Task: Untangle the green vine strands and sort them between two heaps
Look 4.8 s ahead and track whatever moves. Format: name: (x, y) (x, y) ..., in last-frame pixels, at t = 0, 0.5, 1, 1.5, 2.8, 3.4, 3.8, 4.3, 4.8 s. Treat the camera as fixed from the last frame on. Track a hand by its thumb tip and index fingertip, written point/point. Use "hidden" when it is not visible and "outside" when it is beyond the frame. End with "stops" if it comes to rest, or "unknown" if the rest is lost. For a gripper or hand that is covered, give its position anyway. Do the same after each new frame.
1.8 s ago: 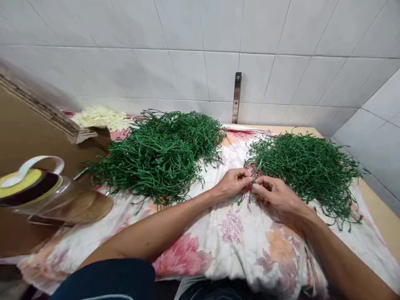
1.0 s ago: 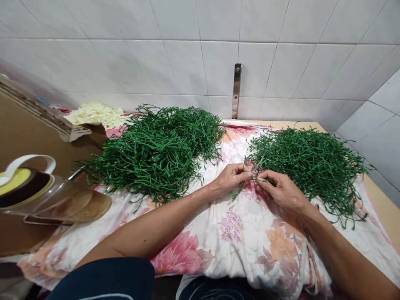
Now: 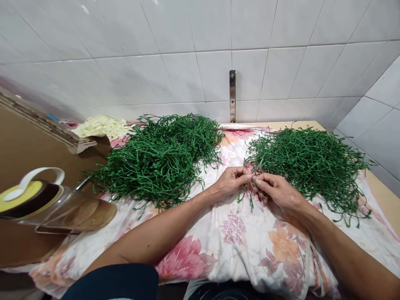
small bunch of green vine strands: (249, 187) (249, 191) (249, 187) (247, 188) (247, 179) (245, 177) (242, 180) (247, 190) (247, 185)
left hand: (257, 176)/(251, 183) (258, 178)/(254, 184) (257, 176)/(252, 181) (256, 176)/(251, 181) (253, 171)/(247, 177) (252, 169)/(246, 175) (249, 168)/(245, 174) (251, 175)/(252, 176) (252, 170)/(248, 177)
right hand: (253, 179)/(256, 190) (249, 185)/(253, 191) (253, 183)/(256, 193) (255, 180)/(260, 192) (257, 173)/(260, 185) (325, 148)/(332, 140) (285, 165)/(278, 159) (246, 187)/(248, 192) (248, 189)/(256, 196)

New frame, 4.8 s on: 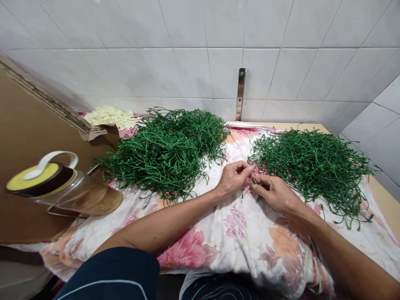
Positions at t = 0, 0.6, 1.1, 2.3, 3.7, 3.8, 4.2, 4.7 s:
small bunch of green vine strands: (251, 182) (250, 179) (250, 186) (248, 169) (257, 186) (258, 186) (251, 181) (252, 173)
left hand: (257, 167)/(252, 174) (255, 164)/(248, 171) (259, 168)/(252, 175) (251, 160)/(245, 166) (258, 179)/(260, 178) (258, 177)/(259, 177) (257, 165)/(252, 169) (256, 161)/(251, 166)
right hand: (252, 186)/(259, 193) (255, 178)/(256, 193) (251, 183)/(258, 194) (259, 180)/(260, 190) (246, 187)/(248, 197) (244, 191)/(251, 200) (251, 182)/(249, 195) (258, 173)/(255, 188)

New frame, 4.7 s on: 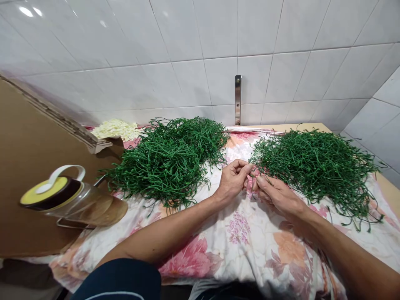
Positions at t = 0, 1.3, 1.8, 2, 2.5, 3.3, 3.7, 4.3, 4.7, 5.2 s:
small bunch of green vine strands: (252, 177) (239, 151) hidden hidden hidden hidden hidden hidden hidden hidden
tangled clump of green vine strands: hidden hidden (281, 175) (266, 188) (256, 181) (268, 184) (266, 196) (256, 188) (265, 187) (265, 189)
left hand: (255, 164)/(251, 169) (244, 144)/(241, 149) (282, 205)/(280, 205) (266, 175)/(262, 164) (259, 162)/(253, 168) (255, 165)/(254, 162) (263, 184)/(270, 180) (256, 173)/(258, 171) (256, 180)/(258, 178) (258, 188)/(258, 188)
right hand: (258, 176)/(256, 191) (301, 155)/(303, 151) (280, 162)/(274, 162) (276, 167)/(271, 165) (275, 168)/(274, 164) (286, 163)/(279, 163) (276, 170)/(270, 171) (263, 181)/(261, 179) (266, 179)/(267, 182) (274, 179)/(272, 178)

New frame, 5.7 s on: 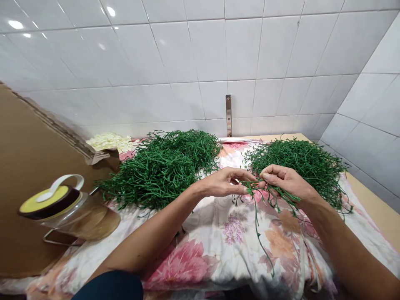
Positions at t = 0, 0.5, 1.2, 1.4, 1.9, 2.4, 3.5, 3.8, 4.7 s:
left hand: (251, 192)/(257, 183) (252, 185)/(250, 191) (256, 192)/(251, 199) (254, 187)/(249, 194) (258, 191)/(255, 191) (258, 196)/(256, 194) (258, 188)/(253, 187) (258, 188)/(250, 190) (257, 191)/(249, 194)
right hand: (261, 175)/(261, 179) (256, 183)/(254, 186) (264, 184)/(260, 184) (265, 187)/(258, 184) (260, 181)/(261, 181) (262, 175)/(263, 174) (266, 170)/(265, 171) stops

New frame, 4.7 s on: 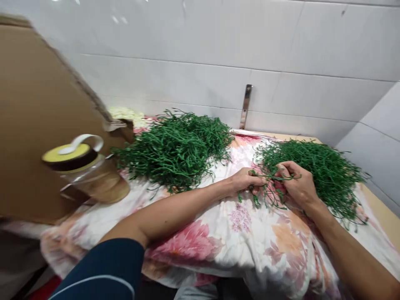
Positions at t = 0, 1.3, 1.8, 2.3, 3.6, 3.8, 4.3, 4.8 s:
right hand: (279, 167)/(276, 169) (281, 166)/(278, 169) (278, 167)/(275, 170) (279, 167)/(275, 170) (290, 162)/(288, 160) (277, 173)/(273, 168) (273, 178)/(268, 176) (273, 174)/(271, 176)

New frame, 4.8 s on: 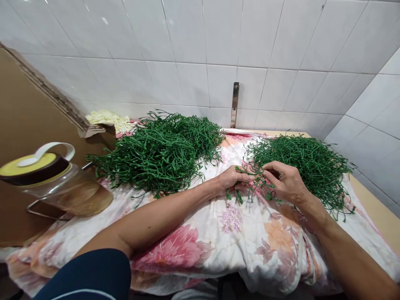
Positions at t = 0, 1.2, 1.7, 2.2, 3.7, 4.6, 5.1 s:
right hand: (262, 172)/(261, 174) (258, 181)/(257, 175) (258, 180)/(256, 175) (259, 177)/(258, 179) (262, 174)/(260, 177) (261, 179)/(259, 180) (257, 179)/(259, 183)

